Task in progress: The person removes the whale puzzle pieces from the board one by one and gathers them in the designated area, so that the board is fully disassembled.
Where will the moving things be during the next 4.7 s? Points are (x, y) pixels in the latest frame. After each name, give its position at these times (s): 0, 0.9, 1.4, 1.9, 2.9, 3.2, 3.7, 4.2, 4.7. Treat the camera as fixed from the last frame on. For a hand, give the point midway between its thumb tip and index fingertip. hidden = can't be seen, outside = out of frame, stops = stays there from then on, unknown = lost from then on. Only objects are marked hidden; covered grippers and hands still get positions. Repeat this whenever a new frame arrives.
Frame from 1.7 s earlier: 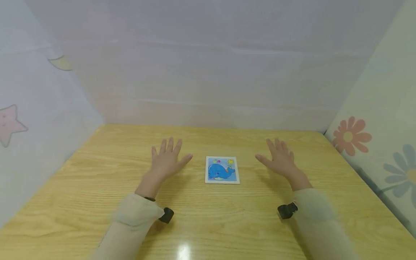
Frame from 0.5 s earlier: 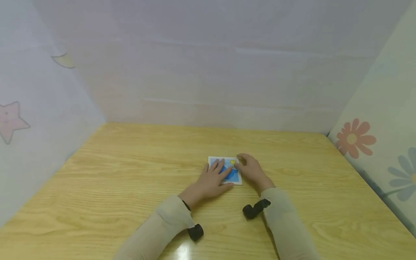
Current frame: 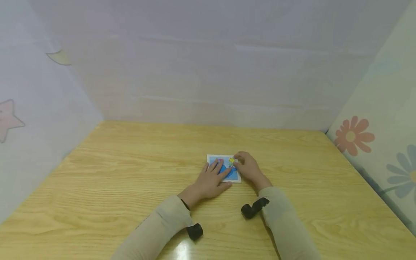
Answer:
puzzle piece with yellow star: (232, 160) (232, 161) (232, 160) (232, 159) (240, 157) (254, 156) (274, 158) (283, 159) (285, 159)
right hand: (229, 161) (229, 160) (230, 158) (229, 159) (237, 157) (251, 156) (272, 157) (282, 159) (284, 159)

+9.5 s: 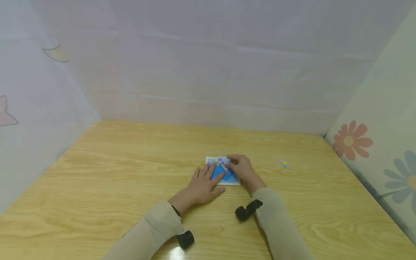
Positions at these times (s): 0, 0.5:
puzzle piece with pink spot: (222, 160) (232, 156)
right hand: (221, 160) (230, 157)

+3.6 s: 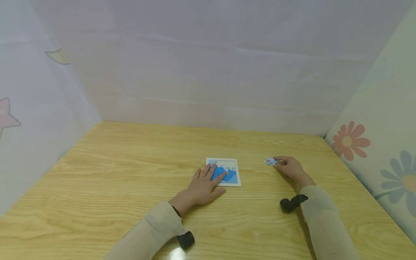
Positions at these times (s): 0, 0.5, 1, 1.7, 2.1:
right hand: (269, 162) (268, 161) (268, 161) (254, 152) (236, 151)

